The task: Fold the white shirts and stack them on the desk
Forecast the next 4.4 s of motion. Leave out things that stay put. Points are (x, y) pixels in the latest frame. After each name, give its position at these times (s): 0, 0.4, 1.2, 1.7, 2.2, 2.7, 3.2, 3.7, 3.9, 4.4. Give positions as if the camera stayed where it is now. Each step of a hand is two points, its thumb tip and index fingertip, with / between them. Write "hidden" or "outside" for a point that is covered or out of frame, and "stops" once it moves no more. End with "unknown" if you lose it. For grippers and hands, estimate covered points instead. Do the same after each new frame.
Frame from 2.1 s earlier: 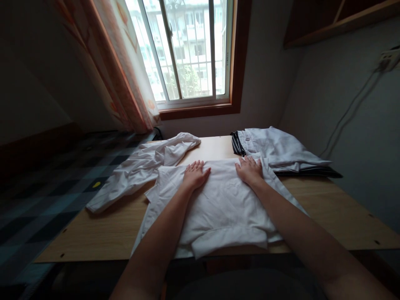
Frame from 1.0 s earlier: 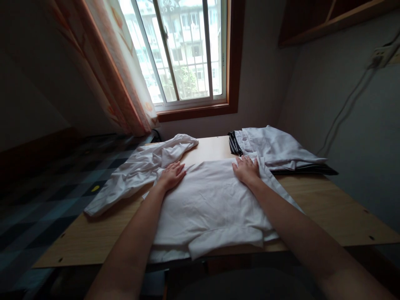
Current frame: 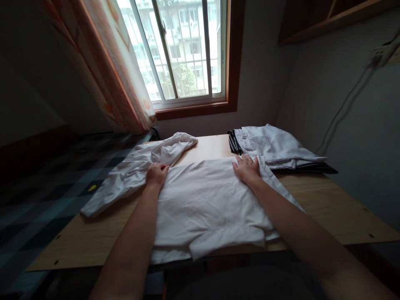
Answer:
left hand: (168, 167)/(167, 169) (165, 170)/(162, 172) (162, 168)/(160, 171) (158, 168)/(157, 170) (166, 165)/(157, 171) (160, 163)/(159, 167) (161, 166)/(158, 171) (158, 166)/(155, 167) (157, 167)/(154, 166) (195, 166)/(195, 160)

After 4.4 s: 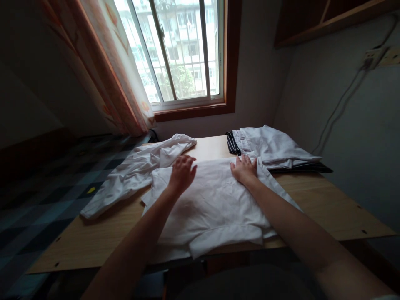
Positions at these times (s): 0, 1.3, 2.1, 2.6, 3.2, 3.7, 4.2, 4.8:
left hand: (194, 166)/(195, 161) (209, 171)/(203, 164) (196, 174)/(191, 167) (185, 175)/(180, 168) (174, 174)/(170, 170) (173, 175)/(169, 170) (207, 184)/(203, 174) (192, 206)/(190, 192)

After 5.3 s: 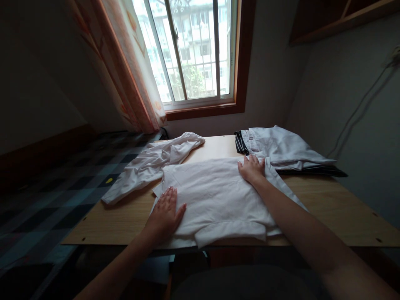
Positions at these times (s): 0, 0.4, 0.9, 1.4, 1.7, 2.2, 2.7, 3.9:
left hand: (184, 206)/(177, 191) (203, 178)/(195, 169) (208, 173)/(205, 166) stops
right hand: (240, 162)/(245, 157) (240, 162)/(245, 157) (240, 162)/(245, 157) (258, 156)/(260, 151) (222, 173)/(223, 163) (230, 186)/(231, 175) (252, 190)/(252, 177) (257, 208)/(254, 193)

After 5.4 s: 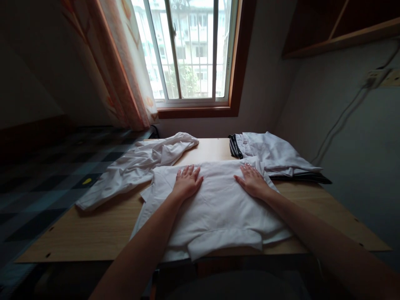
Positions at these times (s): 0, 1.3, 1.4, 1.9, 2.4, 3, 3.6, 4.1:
left hand: (202, 177)/(199, 169) (195, 173)/(186, 167) (193, 173)/(185, 167) (169, 182)/(172, 175) (158, 197)/(140, 200) (160, 197)/(143, 202) (160, 196)/(153, 200) unknown
right hand: (235, 177)/(242, 167) (250, 170)/(250, 163) (250, 170)/(250, 163) (253, 169)/(251, 164) (258, 165)/(261, 160) (261, 177)/(268, 183) (256, 180)/(256, 179) (261, 173)/(253, 176)

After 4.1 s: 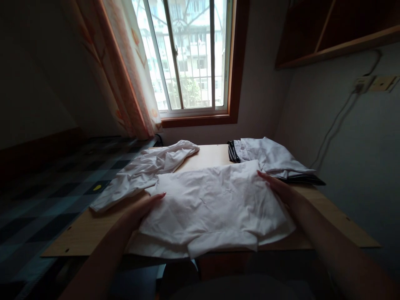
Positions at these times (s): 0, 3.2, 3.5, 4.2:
folded white shirt: (212, 207) (269, 156) (267, 159) (269, 160)
right hand: (255, 176)/(249, 179) (269, 166)/(270, 166) unknown

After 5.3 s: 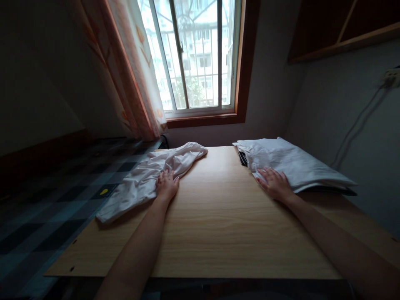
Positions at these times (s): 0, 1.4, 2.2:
crumpled white shirt: (150, 175) (160, 184) (181, 206)
left hand: (177, 178)/(172, 171) (204, 182)/(203, 186) (242, 212)/(231, 217)
right hand: (259, 178)/(258, 171) (262, 178)/(260, 172) (242, 178)/(244, 167)

